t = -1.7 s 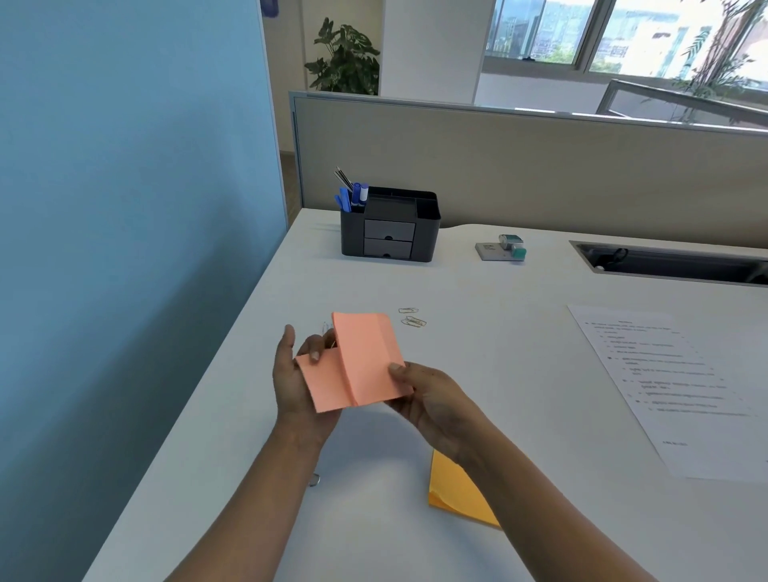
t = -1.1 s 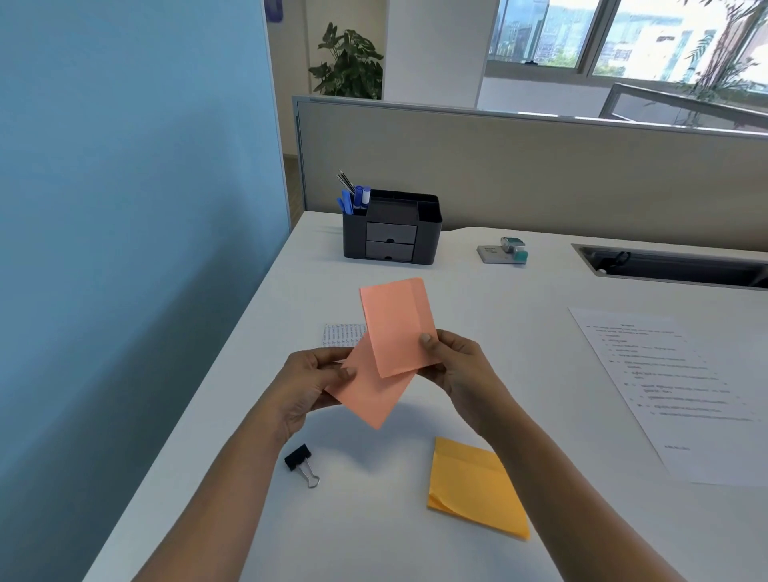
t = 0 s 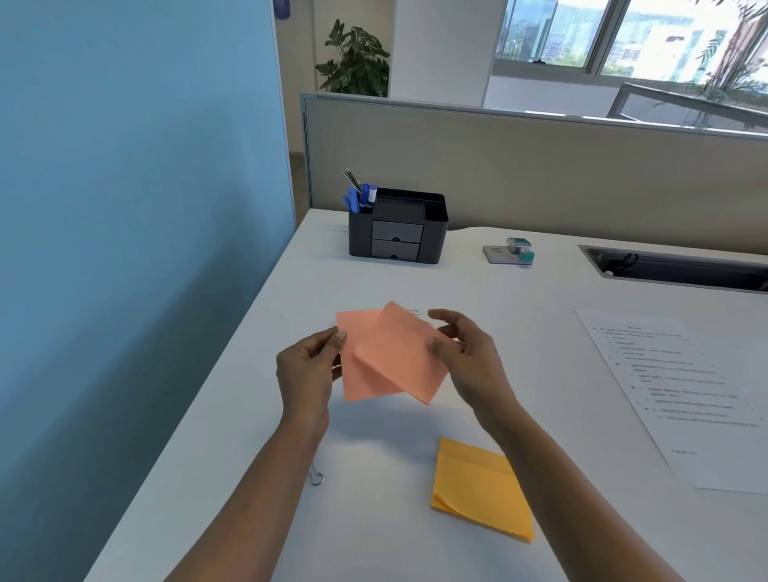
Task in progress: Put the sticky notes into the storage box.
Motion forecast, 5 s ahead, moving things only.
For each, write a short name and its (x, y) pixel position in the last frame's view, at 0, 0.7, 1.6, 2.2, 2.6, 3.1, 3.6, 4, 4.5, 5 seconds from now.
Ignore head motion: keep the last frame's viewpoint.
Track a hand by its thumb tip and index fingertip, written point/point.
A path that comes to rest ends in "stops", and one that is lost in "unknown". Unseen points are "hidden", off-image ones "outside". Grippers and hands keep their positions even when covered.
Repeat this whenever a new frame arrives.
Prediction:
pink sticky note pad: (406, 352) (397, 390) (391, 378) (388, 382) (389, 381) (386, 344) (421, 220) (430, 163) (418, 188) (417, 196)
pink sticky note pad: (362, 358) (378, 422) (398, 343) (388, 360) (388, 358) hidden hidden hidden hidden hidden
left hand: (340, 333)/(339, 324) (378, 354)/(386, 351) (362, 356)/(372, 346) (373, 375)/(379, 352) (366, 373)/(378, 356) (365, 332)/(376, 325) (392, 219)/(392, 213) (414, 213)/(399, 194) (414, 220)/(398, 205) (415, 220)/(399, 205)
right hand: (434, 339)/(424, 316) (388, 351)/(382, 333) (403, 361)/(400, 357) (399, 382)/(399, 374) (406, 376)/(398, 370) (409, 338)/(398, 329) (438, 215)/(434, 209) (442, 162)/(441, 160) (430, 188)/(433, 184) (430, 197)/(435, 197)

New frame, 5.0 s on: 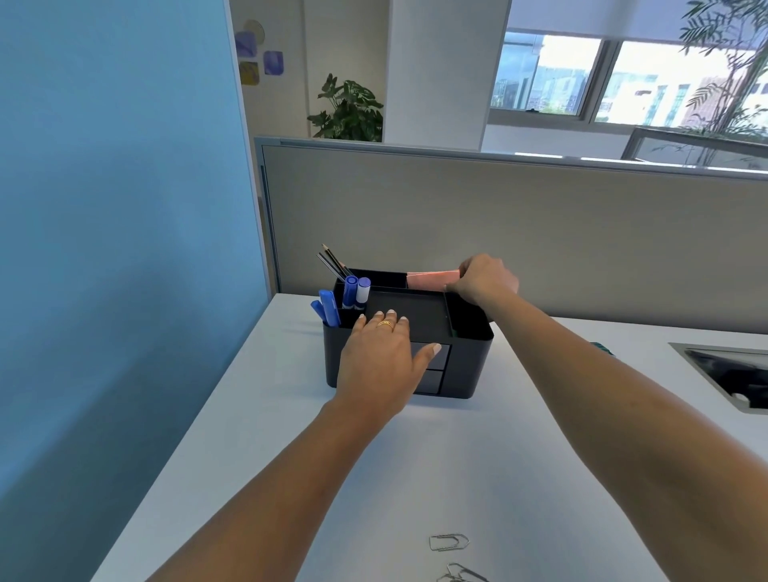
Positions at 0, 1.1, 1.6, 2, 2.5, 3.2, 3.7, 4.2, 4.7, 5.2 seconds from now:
left hand: (436, 338)/(406, 305) (435, 341)/(405, 305) (434, 354)/(407, 306) (425, 487)/(403, 422) outside outside outside outside outside outside
right hand: (452, 284)/(458, 282) (448, 278)/(452, 268) (456, 283)/(451, 283) (450, 422)/(448, 416) outside unknown

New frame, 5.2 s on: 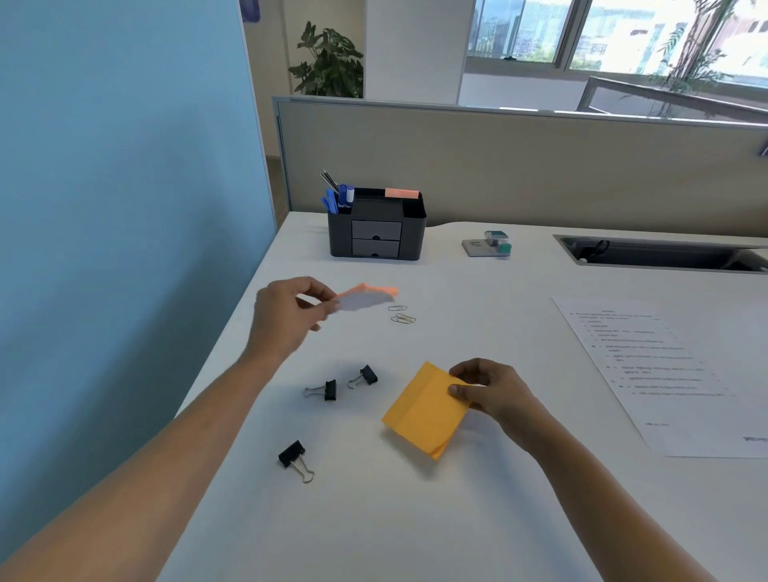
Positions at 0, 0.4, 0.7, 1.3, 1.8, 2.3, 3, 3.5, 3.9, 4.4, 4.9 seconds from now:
yellow sticky note pad: (428, 409) (422, 395) (426, 403) (403, 381) (397, 370) (389, 350) (393, 346) (403, 352) stops
pink sticky note pad with printed backing: (362, 298) (410, 361) (415, 368) (402, 379) (397, 372) (397, 389) stops
left hand: (338, 302)/(335, 299) (374, 363)/(380, 356) (385, 368)/(390, 355) (379, 370)/(390, 363) (380, 380)/(379, 356) (363, 353)/(374, 357) (373, 374)/(381, 365) (380, 378)/(388, 374) (373, 394)/(387, 380) (367, 394)/(383, 380) (365, 393)/(377, 379)
right hand: (448, 391)/(449, 375) (451, 354)/(429, 358) (433, 358)/(428, 349) (417, 358)/(417, 338) (412, 370)/(410, 354) (408, 387)/(400, 361) (413, 381)/(407, 369) (417, 400)/(421, 398) (422, 409)/(421, 399) (427, 386)/(418, 384) (426, 404)/(417, 390)

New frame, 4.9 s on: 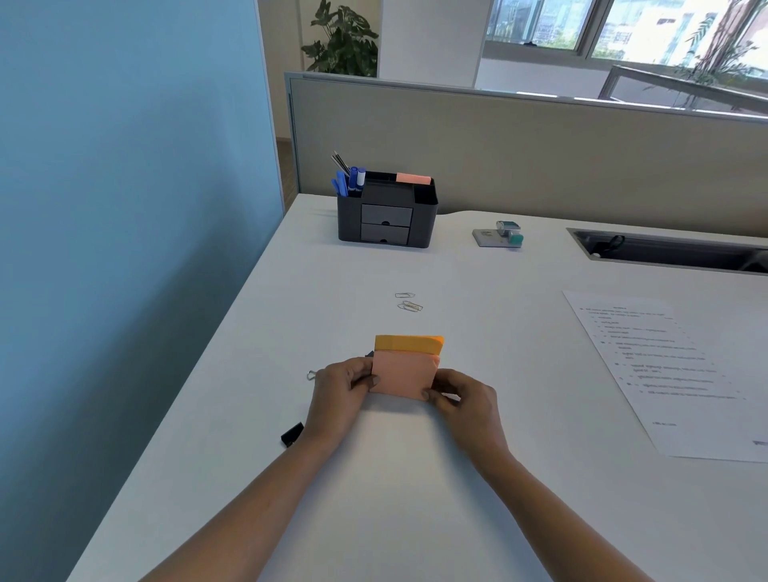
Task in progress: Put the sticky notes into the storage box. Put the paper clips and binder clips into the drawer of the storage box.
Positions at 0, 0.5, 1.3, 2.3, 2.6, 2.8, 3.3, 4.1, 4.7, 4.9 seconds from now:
yellow sticky note pad: (408, 344) (405, 333) (440, 166) (408, 163) (409, 180) (407, 180) (406, 178) (412, 179) stops
pink sticky note pad with printed backing: (403, 374) (401, 364) (432, 191) (407, 178) hidden hidden hidden hidden hidden hidden
left hand: (370, 379)/(382, 365) (368, 368)/(378, 352) (399, 209)/(388, 190) (406, 240)/(383, 214) (406, 231)/(382, 210) (405, 243)/(381, 215) (406, 234)/(382, 203) (359, 247)/(351, 211) (370, 224)/(359, 181) (370, 226)/(358, 182)
right hand: (430, 392)/(422, 378) (429, 355)/(423, 343) (456, 181)/(453, 177) (423, 171)/(425, 171) (430, 177)/(428, 166) (425, 175)/(417, 173) (422, 171)/(417, 174) (375, 234)/(378, 222) (373, 251)/(373, 235) (375, 257)/(375, 242)

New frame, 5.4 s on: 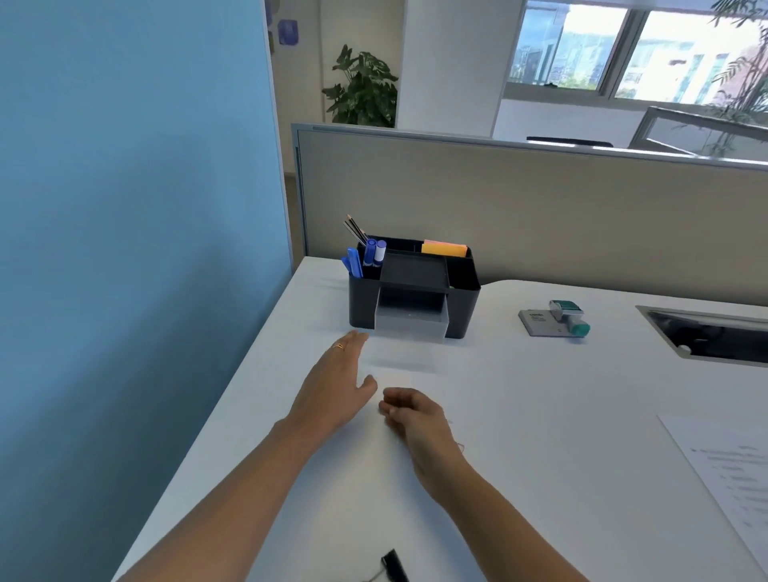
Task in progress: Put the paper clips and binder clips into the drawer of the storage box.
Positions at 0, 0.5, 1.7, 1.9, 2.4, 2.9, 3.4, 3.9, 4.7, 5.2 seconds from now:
black binder clip: hidden outside outside outside outside outside (433, 457) hidden hidden hidden
black binder clip: hidden outside outside outside outside outside (424, 438) hidden hidden hidden
black binder clip: (392, 566) (392, 566) hidden hidden outside outside (440, 442) hidden hidden hidden
left hand: (374, 366)/(367, 320) (326, 568)/(326, 513) outside/(265, 578) outside outside outside (343, 459)/(340, 423) (335, 407)/(317, 375) stops
right hand: (392, 415)/(380, 395) (376, 554)/(370, 546) outside outside outside outside (436, 413)/(417, 430) (431, 275)/(424, 273) (400, 314)/(419, 273) (402, 315)/(414, 276)

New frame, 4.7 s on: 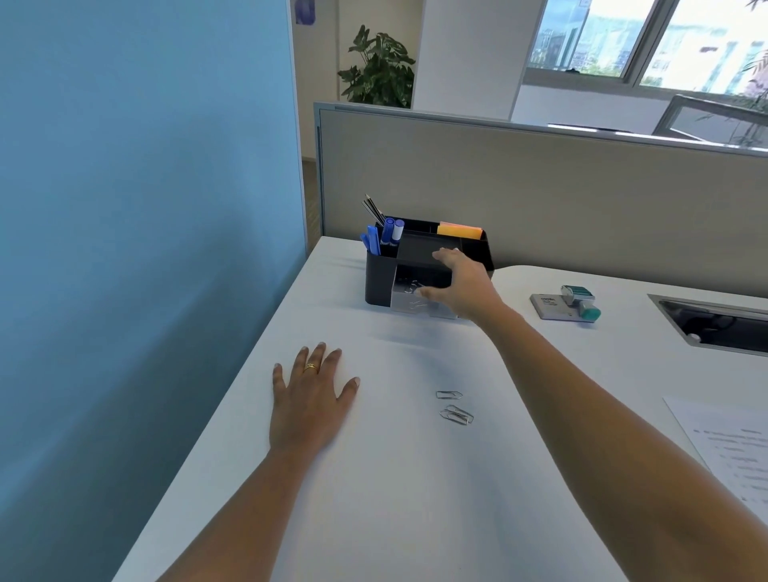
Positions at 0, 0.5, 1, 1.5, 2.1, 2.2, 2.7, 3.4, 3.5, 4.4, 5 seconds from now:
translucent gray drawer: (420, 302) (415, 291) (414, 278) (425, 280) stops
translucent gray drawer: hidden hidden (416, 298) (416, 298) (416, 298) (416, 298) (425, 299) (419, 315) (419, 314) (419, 321) (421, 321)
right hand: (417, 288)/(436, 251) (418, 290)/(431, 254) (432, 272)/(432, 256) (429, 257)/(443, 250) (449, 306)/(412, 305) (449, 304)/(414, 303) (453, 303)/(416, 298) (447, 329)/(411, 322) (441, 322)/(411, 324) (438, 330)/(438, 318) (446, 417)/(459, 407)

